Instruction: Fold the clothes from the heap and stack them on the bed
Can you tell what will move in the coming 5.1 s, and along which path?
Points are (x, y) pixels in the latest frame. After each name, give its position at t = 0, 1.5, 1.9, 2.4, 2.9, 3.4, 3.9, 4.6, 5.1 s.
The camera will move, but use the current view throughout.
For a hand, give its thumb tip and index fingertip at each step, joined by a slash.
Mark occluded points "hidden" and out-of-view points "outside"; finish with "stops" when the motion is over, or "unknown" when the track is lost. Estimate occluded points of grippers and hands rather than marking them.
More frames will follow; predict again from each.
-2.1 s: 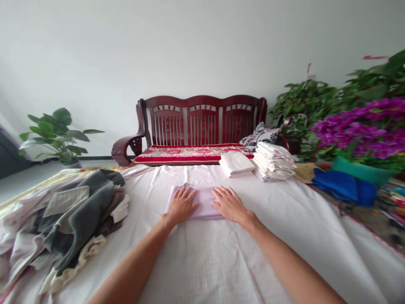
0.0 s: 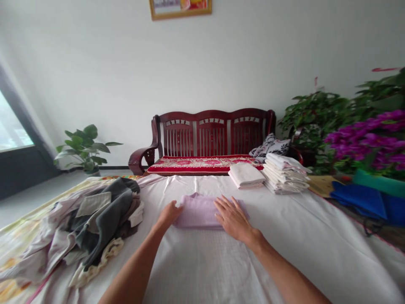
lilac garment: (206, 211) (223, 213) (224, 212) (223, 205) (226, 207) (228, 206) (226, 213) (226, 210) (229, 205)
left hand: (182, 206)/(178, 203) (227, 198)/(225, 195) (220, 197)/(223, 191) (213, 221)/(212, 199) (211, 224)/(218, 204) (213, 228)/(224, 212) (226, 197)/(226, 190) (218, 201)/(212, 193) (228, 201)/(225, 199)
right hand: (216, 214)/(213, 202) (229, 196)/(222, 202) (227, 206)/(223, 192) (228, 201)/(225, 188) (238, 210)/(228, 199) (241, 211)/(232, 199) (228, 206)/(227, 195) (235, 208)/(235, 196) (237, 207)/(242, 196)

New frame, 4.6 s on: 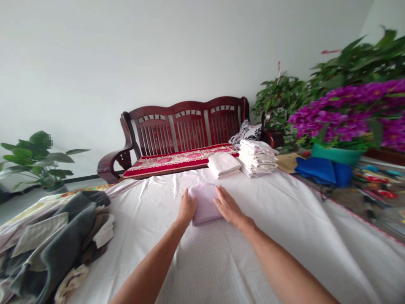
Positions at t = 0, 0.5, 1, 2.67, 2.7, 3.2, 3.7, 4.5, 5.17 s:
lilac garment: (206, 203) (208, 199) (204, 193) (223, 159) stops
left hand: (197, 196)/(191, 188) (204, 196)/(203, 193) (197, 191)/(196, 187) (189, 199)/(188, 192) (189, 199)/(188, 192) (190, 200)/(191, 195) (189, 199)/(191, 194) (172, 236)/(182, 225) (56, 228)/(60, 215)
right hand: (214, 200)/(214, 188) (216, 199)/(221, 187) (213, 193)/(210, 191) (228, 152)/(230, 151) (228, 152)/(230, 150) (222, 159)/(225, 154) (227, 153)/(229, 150) (210, 210)/(207, 201) (211, 210)/(208, 203)

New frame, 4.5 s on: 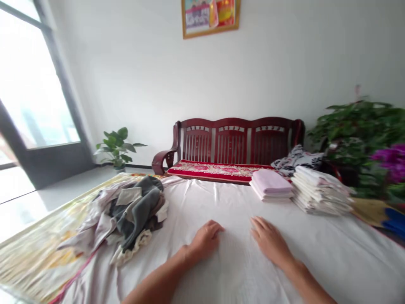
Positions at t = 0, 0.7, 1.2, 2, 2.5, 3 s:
white patterned pants: (100, 215) (100, 215) (98, 218) (179, 210) (184, 207) (195, 211)
left hand: (214, 239)/(225, 233) (142, 197)/(145, 188) (100, 202)/(98, 207) (205, 217)/(211, 208) (209, 222)/(210, 215) (222, 230)/(223, 218)
right hand: (253, 230)/(248, 220) (253, 231)/(249, 222) (253, 230)/(249, 221) (253, 229)/(249, 221) (244, 235)/(239, 229) (238, 235)/(231, 220)

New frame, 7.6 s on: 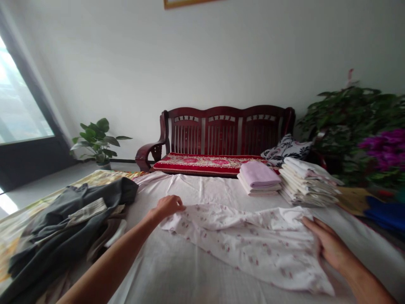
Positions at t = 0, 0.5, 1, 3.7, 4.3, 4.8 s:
white patterned pants: (250, 241) (252, 237) (250, 241) (237, 246) (234, 239) (231, 238)
left hand: (182, 207)/(181, 207) (174, 186)/(175, 187) (179, 205)/(179, 209) (165, 193)/(162, 192) (166, 190)/(164, 187) (217, 202)/(220, 201)
right hand: (299, 218)/(296, 217) (298, 211)/(292, 209) (288, 221)/(287, 219) unknown

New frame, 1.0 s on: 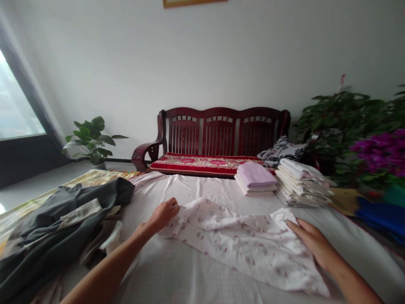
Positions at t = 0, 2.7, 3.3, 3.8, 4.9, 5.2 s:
white patterned pants: (247, 241) (234, 246) (231, 239) stops
left hand: (177, 206)/(176, 209) (162, 193)/(160, 192) (163, 190)/(162, 187) (215, 202)/(217, 202) (212, 205)/(212, 196) (204, 201)/(202, 192)

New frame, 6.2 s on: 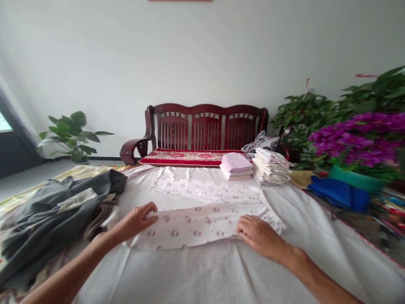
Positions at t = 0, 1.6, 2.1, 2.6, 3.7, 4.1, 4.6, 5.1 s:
white patterned pants: (209, 211) (230, 213) (228, 211) (221, 218) (220, 213) (219, 215) (223, 214) (216, 217)
left hand: (155, 217)/(154, 217) (159, 177)/(158, 178) (162, 179)/(161, 175) (151, 236)/(144, 237) (215, 202)/(214, 204) (217, 201)/(217, 203) (225, 225)/(228, 209) (164, 278)/(179, 243)
right hand: (242, 231)/(242, 237) (256, 187)/(257, 184) (261, 188)/(262, 188) (266, 202)/(272, 198) (228, 220)/(225, 220) (226, 219)/(229, 223) (236, 209)/(231, 199) (251, 212)/(248, 201)

